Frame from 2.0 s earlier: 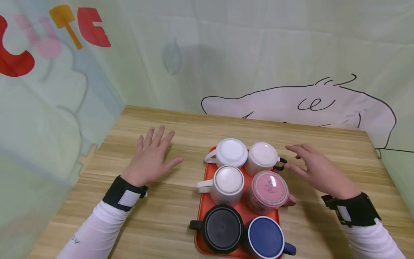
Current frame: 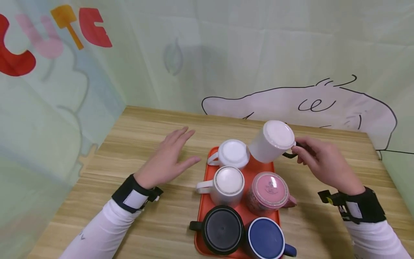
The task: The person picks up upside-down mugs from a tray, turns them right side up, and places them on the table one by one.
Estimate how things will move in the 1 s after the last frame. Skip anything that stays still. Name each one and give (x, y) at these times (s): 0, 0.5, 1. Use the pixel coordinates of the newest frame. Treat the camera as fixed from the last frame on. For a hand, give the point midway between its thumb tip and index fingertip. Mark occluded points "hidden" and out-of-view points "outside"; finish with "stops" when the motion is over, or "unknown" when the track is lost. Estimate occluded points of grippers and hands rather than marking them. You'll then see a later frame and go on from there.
white ribbed mug with black handle: (272, 142) (266, 125) (262, 105)
left hand: (189, 144) (205, 141) (224, 138)
right hand: (282, 148) (275, 139) (268, 130)

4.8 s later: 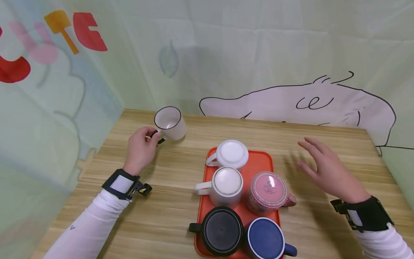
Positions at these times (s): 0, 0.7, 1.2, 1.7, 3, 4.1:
left hand: (152, 132) (155, 133) (156, 134) (155, 133) (149, 130) (179, 163)
right hand: (288, 153) (287, 162) (286, 166) (285, 167) (286, 175) (276, 194)

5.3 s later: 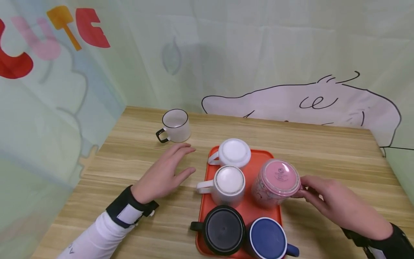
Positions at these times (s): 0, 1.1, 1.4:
pink ghost-patterned mug: (276, 183) (274, 126) (271, 117)
left hand: (188, 159) (203, 144) (213, 140)
right hand: (284, 191) (279, 145) (271, 137)

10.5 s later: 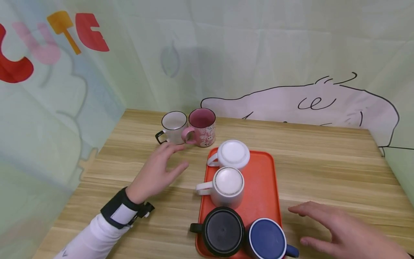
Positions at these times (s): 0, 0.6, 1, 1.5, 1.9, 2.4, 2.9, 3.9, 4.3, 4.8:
dark blue mug: (266, 239) (266, 239) (267, 236) (268, 230) (276, 210) (278, 178) (268, 144) (253, 111) (251, 110) (243, 107)
left hand: (180, 155) (177, 162) (179, 166) (181, 166) (184, 165) (191, 162) (209, 157) (231, 139) (230, 135) (221, 129)
right hand: (284, 225) (279, 250) (277, 245) (279, 234) (289, 216) (294, 189) (278, 161) (248, 139) (242, 136) (244, 137)

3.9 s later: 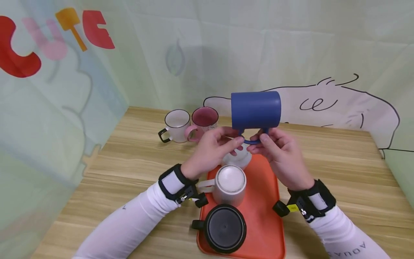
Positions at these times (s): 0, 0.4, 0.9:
dark blue mug: (256, 110) (254, 109) (246, 107)
left hand: (234, 137) (233, 133) (224, 127)

